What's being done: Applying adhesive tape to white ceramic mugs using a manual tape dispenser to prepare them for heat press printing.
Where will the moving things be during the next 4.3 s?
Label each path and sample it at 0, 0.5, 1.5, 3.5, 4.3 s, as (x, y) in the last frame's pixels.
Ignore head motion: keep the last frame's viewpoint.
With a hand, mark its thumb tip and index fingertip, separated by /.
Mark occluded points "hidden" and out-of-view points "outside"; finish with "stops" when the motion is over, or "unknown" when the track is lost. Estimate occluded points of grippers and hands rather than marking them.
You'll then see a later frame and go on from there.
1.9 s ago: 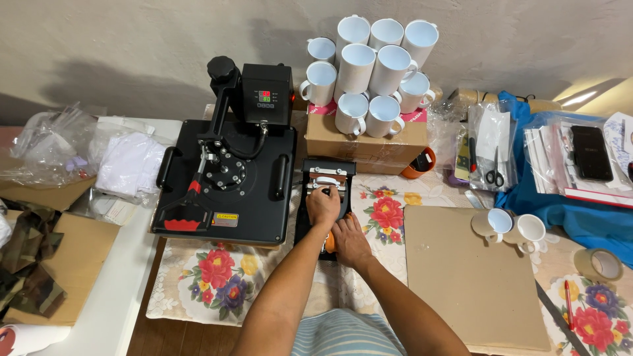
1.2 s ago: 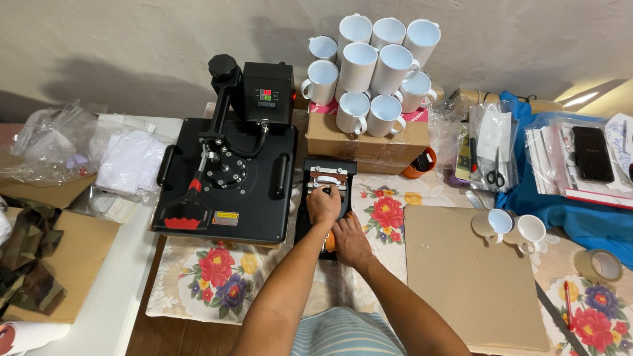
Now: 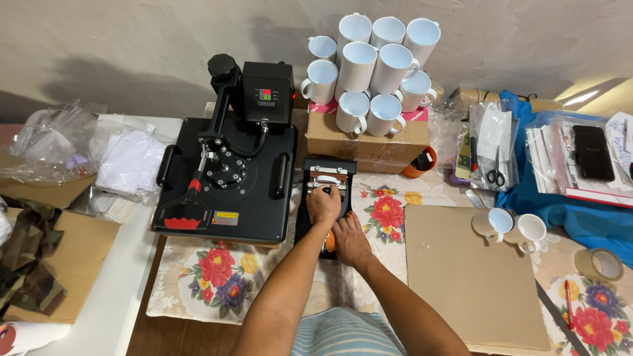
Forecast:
right hand: (338, 253)/(333, 226) (338, 253)/(333, 226) (334, 254)/(332, 223) outside (333, 256)/(334, 223)

